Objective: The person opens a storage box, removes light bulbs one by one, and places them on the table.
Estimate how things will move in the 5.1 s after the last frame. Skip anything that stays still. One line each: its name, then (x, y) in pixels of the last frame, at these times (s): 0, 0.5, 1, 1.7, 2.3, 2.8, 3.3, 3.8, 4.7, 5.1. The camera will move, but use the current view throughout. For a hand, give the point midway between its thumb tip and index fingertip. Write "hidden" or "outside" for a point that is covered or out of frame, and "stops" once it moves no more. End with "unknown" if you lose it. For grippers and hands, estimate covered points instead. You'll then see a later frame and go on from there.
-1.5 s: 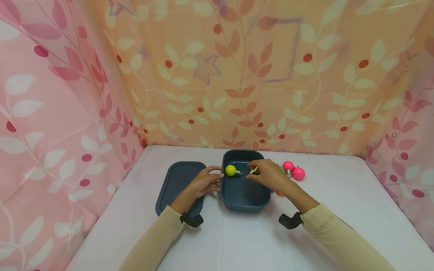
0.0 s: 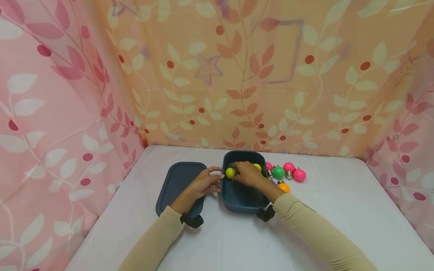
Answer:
yellow light bulb: (231, 173) (230, 178) (231, 179) (236, 177) (245, 180) (253, 185) (264, 183) (279, 182) (298, 184) (299, 187)
right hand: (231, 174) (229, 179) (230, 181) (235, 178) (245, 181) (254, 186) (265, 185) (281, 183) (300, 186) (301, 189)

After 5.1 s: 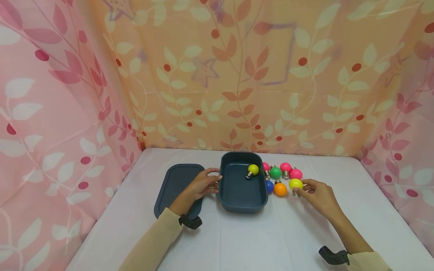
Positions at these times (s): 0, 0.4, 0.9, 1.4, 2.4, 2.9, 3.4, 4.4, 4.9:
right hand: (298, 188) (297, 190) (296, 191) (295, 189) (301, 182) (293, 174) (277, 172) (248, 174) (244, 172)

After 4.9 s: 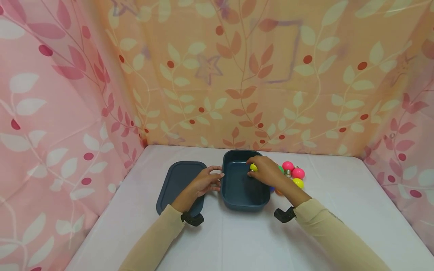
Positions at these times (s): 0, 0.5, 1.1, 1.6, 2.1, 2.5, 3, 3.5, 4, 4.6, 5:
yellow light bulb: (254, 167) (252, 170) (252, 172) (252, 172) (252, 171) (258, 172) (269, 173) (283, 178) (298, 181) (310, 185) (312, 186)
right hand: (247, 170) (247, 171) (251, 174) (251, 174) (249, 173) (255, 174) (266, 174) (281, 179) (296, 183) (308, 183) (312, 183)

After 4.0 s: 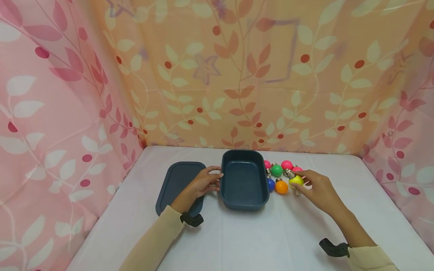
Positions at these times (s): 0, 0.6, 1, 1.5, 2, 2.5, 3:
yellow light bulb: (296, 180) (309, 184) (311, 184) (312, 186) (310, 188) (307, 188) (305, 188)
right hand: (295, 182) (307, 182) (311, 182) (313, 184) (311, 186) stops

